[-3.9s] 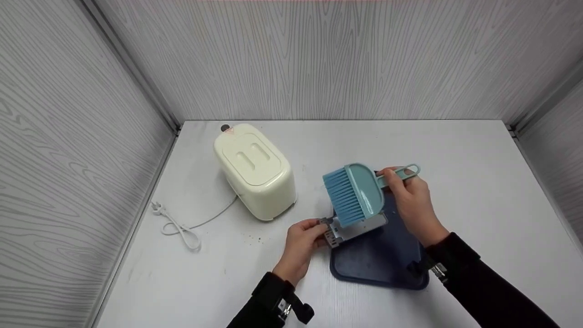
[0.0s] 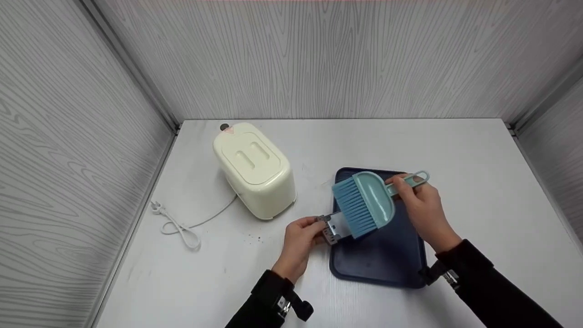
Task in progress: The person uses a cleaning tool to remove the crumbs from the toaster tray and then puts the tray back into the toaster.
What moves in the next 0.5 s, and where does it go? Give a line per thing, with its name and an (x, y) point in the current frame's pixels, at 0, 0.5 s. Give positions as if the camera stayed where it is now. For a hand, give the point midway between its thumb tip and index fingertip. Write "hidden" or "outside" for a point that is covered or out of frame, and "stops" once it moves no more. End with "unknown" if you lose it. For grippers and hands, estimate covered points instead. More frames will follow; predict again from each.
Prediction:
metal toaster crumb tray: (341, 226) (331, 234)
light blue hand brush: (373, 200) (360, 211)
right hand: (387, 177) (372, 187)

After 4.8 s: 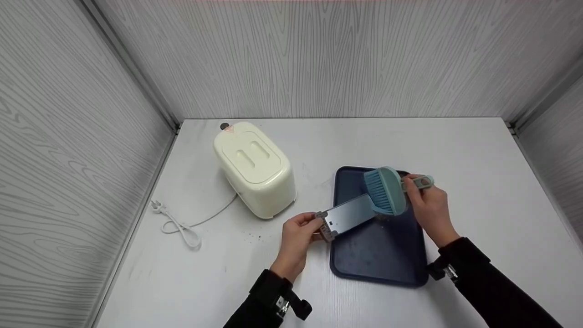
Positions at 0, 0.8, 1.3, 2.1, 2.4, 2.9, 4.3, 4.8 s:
metal toaster crumb tray: (348, 216) (347, 214) (347, 216) (355, 226) (354, 226) (353, 225) (350, 220) (349, 220)
light blue hand brush: (391, 190) (400, 190) (389, 185) (353, 192) (353, 192) (362, 191) (396, 183) (400, 179)
right hand: (402, 175) (411, 174) (405, 167) (366, 171) (365, 170) (373, 168) (407, 164) (413, 161)

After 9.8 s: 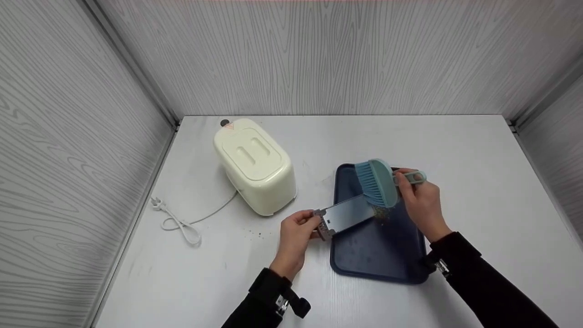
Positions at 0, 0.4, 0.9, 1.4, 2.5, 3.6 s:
light blue hand brush: (383, 182) (386, 189) (394, 192) (401, 186) (362, 181) (364, 183)
right hand: (393, 169) (397, 175) (403, 176) (413, 170) (378, 162) (378, 164)

